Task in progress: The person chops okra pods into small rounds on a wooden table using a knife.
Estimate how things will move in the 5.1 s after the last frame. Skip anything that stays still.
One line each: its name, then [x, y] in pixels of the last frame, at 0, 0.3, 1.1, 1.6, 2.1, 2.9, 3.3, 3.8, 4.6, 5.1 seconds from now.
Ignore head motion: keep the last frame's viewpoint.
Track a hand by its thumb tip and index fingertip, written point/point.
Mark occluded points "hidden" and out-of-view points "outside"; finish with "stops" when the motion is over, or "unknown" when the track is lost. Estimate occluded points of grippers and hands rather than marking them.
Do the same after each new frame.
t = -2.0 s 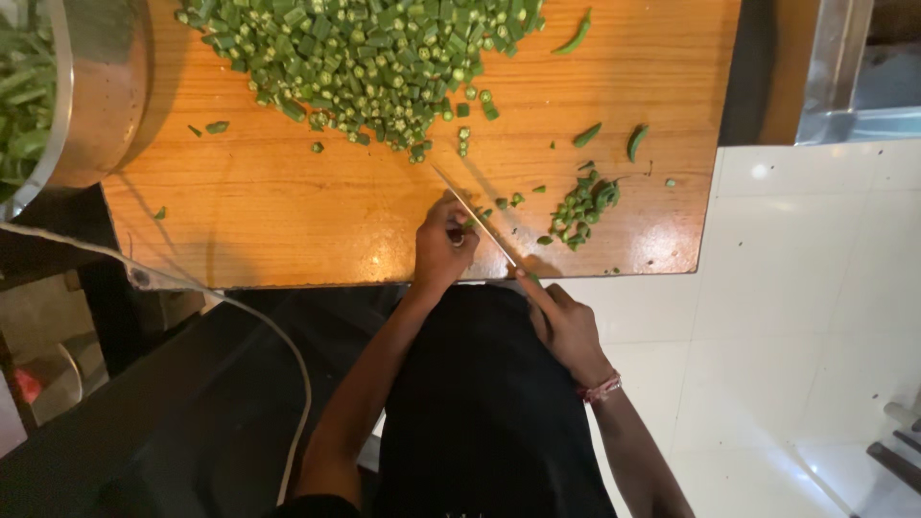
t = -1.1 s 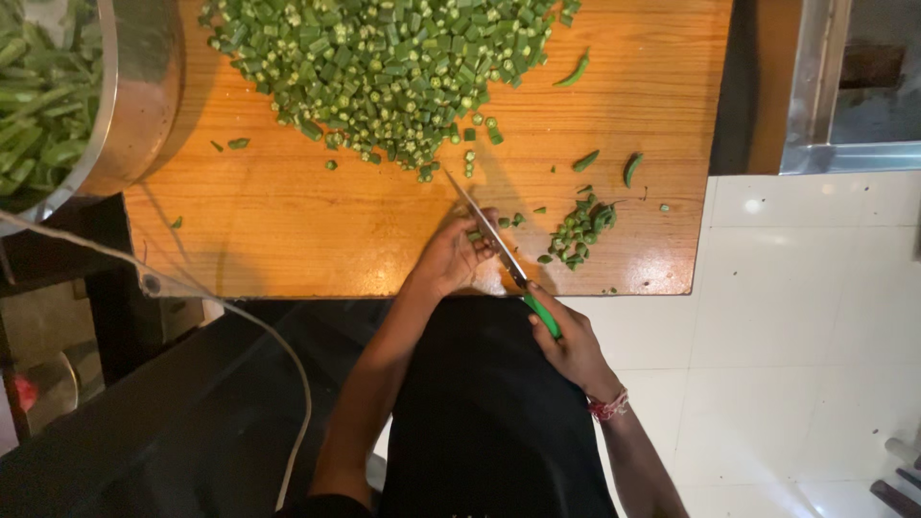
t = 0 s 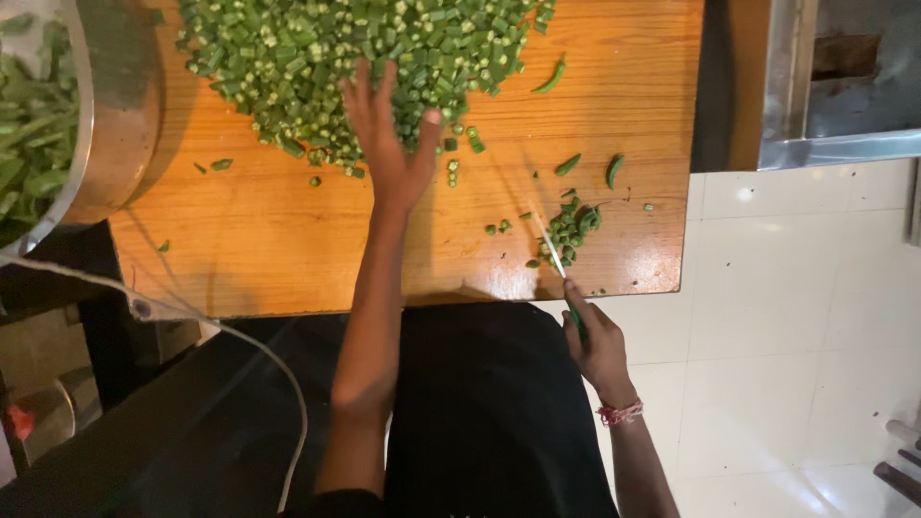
green-handled knife: [558, 266] [552, 277] [621, 277] [631, 272] [628, 272] [638, 268] [642, 266] [640, 266] [622, 228] [582, 225]
short straight okra pod: [567, 164] [567, 164] [567, 164] [567, 164] [567, 164] [567, 164] [552, 159] [535, 154] hidden hidden
curved dark green okra pod: [613, 170] [613, 170] [613, 170] [613, 170] [613, 170] [613, 170] [597, 164] [557, 164] [552, 107] [489, 170]
left hand: [425, 120]/[400, 83] [529, 263]/[530, 231] [544, 202]/[547, 183] [533, 213]/[550, 193] [573, 255]/[566, 229] [615, 252]/[586, 169] [600, 178]/[586, 161] [541, 160]/[534, 134] [526, 125]/[539, 91] [476, 222]/[473, 195]
right hand: [565, 316]/[568, 282] [566, 328]/[556, 299] [624, 330]/[638, 296] [629, 323]/[645, 291] [627, 324]/[643, 290] [636, 325]/[653, 291] [640, 320]/[658, 287] [636, 315]/[651, 285] [620, 282]/[634, 249] [594, 275]/[599, 241]

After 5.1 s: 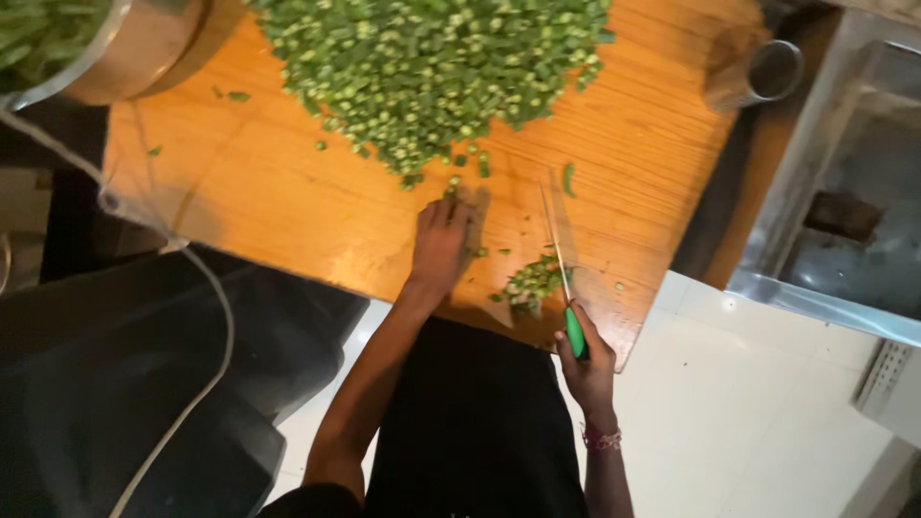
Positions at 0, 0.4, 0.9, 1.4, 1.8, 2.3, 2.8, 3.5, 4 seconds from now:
green-handled knife: [563, 281] [586, 209] [598, 111] [447, 175] [471, 282] [516, 275] [576, 273] [555, 296] [577, 336]
slender light green okra pod: [568, 178] [568, 178] [545, 168] [399, 222] [385, 221] [405, 224] [422, 236] [445, 258] [456, 258]
short straight okra pod: hidden [419, 223] [415, 218] hidden hidden hidden hidden [383, 235] [383, 235]
curved dark green okra pod: [491, 199] [422, 233] [415, 232] hidden hidden hidden hidden [398, 226] [398, 226]
small heap of okra trimmings: [532, 283] [532, 283] [532, 283] [532, 283] [532, 283] [539, 267] [592, 273] [577, 275] [577, 275]
left hand: [463, 245]/[468, 219] [425, 245]/[415, 199] [409, 224]/[402, 207] [379, 231]/[371, 222] [391, 237]/[382, 225] [400, 237]/[395, 223] [419, 246]/[417, 233] [439, 267]/[436, 254] [445, 270]/[442, 259]
right hand: [559, 334]/[574, 302] [565, 262]/[587, 241] [566, 168]/[594, 148] [444, 234]/[462, 206] [486, 336]/[491, 303] [501, 331]/[523, 309] [548, 321]/[574, 304] [541, 352]/[563, 327] [558, 375]/[546, 367]

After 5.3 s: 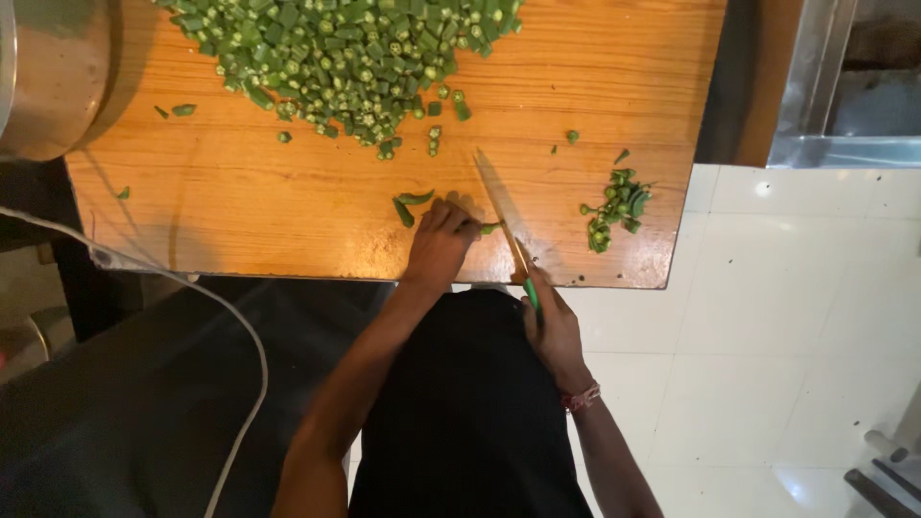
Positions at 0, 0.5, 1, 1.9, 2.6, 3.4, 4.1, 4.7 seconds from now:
green-handled knife: [514, 245] [499, 244] [500, 238] [506, 238] [604, 241] [409, 216] [354, 196] [366, 210]
slender light green okra pod: [486, 227] [483, 228] [480, 228] [477, 226] [428, 226] [349, 186] [346, 197] [343, 200]
left hand: [471, 238]/[476, 232] [475, 238]/[476, 226] [472, 244]/[480, 236] [471, 233]/[469, 222] [429, 232]/[422, 220] [349, 200]/[344, 190] [346, 209]/[347, 204] [347, 209]/[339, 207]
right hand: [525, 299]/[533, 266] [514, 311]/[517, 269] [510, 292]/[515, 255] [511, 296]/[524, 257] [577, 303]/[609, 282] [452, 274]/[437, 233] [401, 247]/[378, 210] [415, 259]/[386, 224]

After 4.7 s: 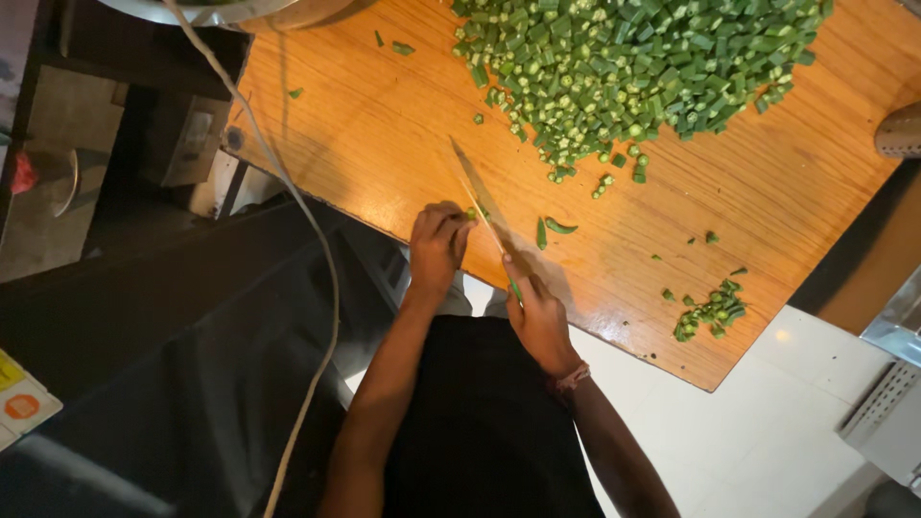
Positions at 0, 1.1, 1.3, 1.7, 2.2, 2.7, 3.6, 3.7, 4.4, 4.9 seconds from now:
green-handled knife: [491, 233] [556, 220] [516, 254] [592, 256] [608, 296] [617, 318] [618, 318] [610, 321] [598, 307] [618, 310]
short straight okra pod: [541, 233] [541, 233] [541, 233] [541, 233] [575, 249] [607, 286] [614, 288] [611, 285] [603, 284] [597, 282]
curved dark green okra pod: [560, 227] [560, 227] [560, 227] [560, 227] [581, 241] [605, 272] hidden hidden [599, 271] [593, 261]
left hand: [471, 224]/[468, 220] [476, 231]/[473, 201] [452, 229]/[444, 214] [514, 183]/[513, 156] [563, 253]/[571, 238] [587, 292]/[595, 275] [589, 290]/[590, 277] [588, 289]/[588, 275] [589, 290]/[592, 277] [583, 295]/[574, 256]
right hand: [510, 293]/[508, 255] [568, 281]/[572, 245] [549, 310]/[542, 276] [595, 319]/[611, 288] [607, 354]/[623, 325] [613, 378]/[629, 350] [615, 384]/[633, 353] [608, 383]/[626, 354] [589, 361]/[604, 331] [609, 365]/[630, 338]

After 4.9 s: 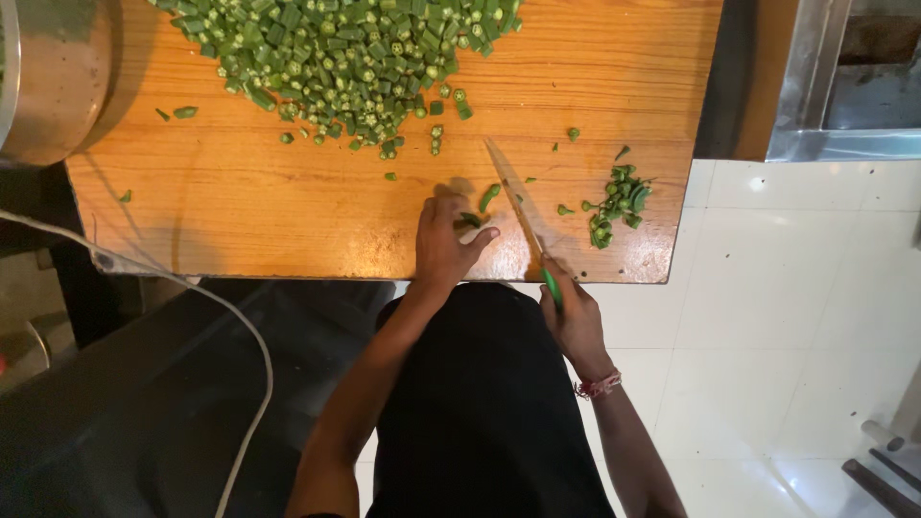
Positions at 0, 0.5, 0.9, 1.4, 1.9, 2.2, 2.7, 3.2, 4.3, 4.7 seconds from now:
green-handled knife: [527, 233] [523, 230] [519, 231] [515, 231] [513, 235] [509, 231] [510, 236] [506, 229] [500, 226] [449, 225]
short straight okra pod: [471, 219] [463, 200] [471, 202] [476, 206] [477, 208] [480, 207] [480, 208] [472, 219] [415, 219] [413, 215]
curved dark green okra pod: [488, 196] [488, 196] [483, 196] [485, 201] [486, 203] [487, 202] [486, 203] [478, 216] [418, 212] [412, 206]
left hand: [493, 234]/[464, 203] [461, 207]/[460, 183] [490, 212]/[472, 190] [480, 212]/[475, 191] [483, 210]/[477, 194] [484, 210]/[475, 196] [482, 211]/[472, 198] [479, 221]/[469, 206] [423, 215]/[411, 199] [425, 222]/[399, 202]
right hand: [544, 288]/[548, 255] [544, 282]/[544, 248] [539, 283]/[538, 250] [537, 282]/[534, 248] [533, 288]/[531, 255] [530, 291]/[529, 257] [526, 290]/[528, 255] [522, 285]/[523, 249] [530, 281]/[525, 246] [494, 273]/[471, 235]

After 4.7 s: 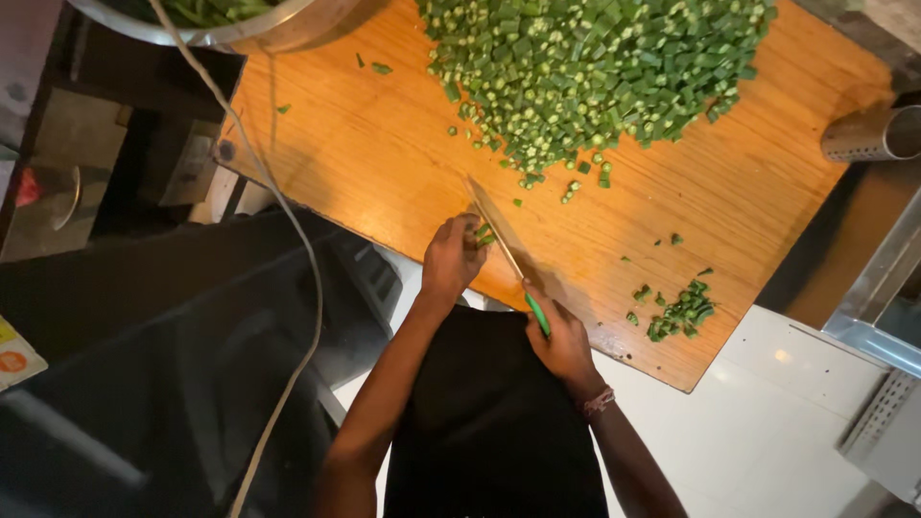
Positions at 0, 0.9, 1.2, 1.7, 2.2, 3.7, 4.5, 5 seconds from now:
green-handled knife: [512, 262] [518, 262] [503, 262] [494, 239] [511, 234] [570, 159] [561, 257] [562, 257]
short straight okra pod: [484, 239] [481, 240] [477, 236] [470, 225] hidden hidden hidden hidden
left hand: [486, 248]/[475, 222] [486, 245]/[476, 230] [480, 254]/[462, 237] [473, 271]/[454, 254] [479, 239]/[447, 213] [328, 142]/[314, 131] [499, 206]/[500, 188] [498, 259]/[498, 239]
right hand: [532, 319]/[529, 279] [542, 311]/[534, 273] [530, 321]/[522, 282] [519, 291]/[509, 259] [530, 284]/[528, 250] [562, 224]/[577, 193] [545, 320]/[565, 294] [553, 327]/[577, 299]

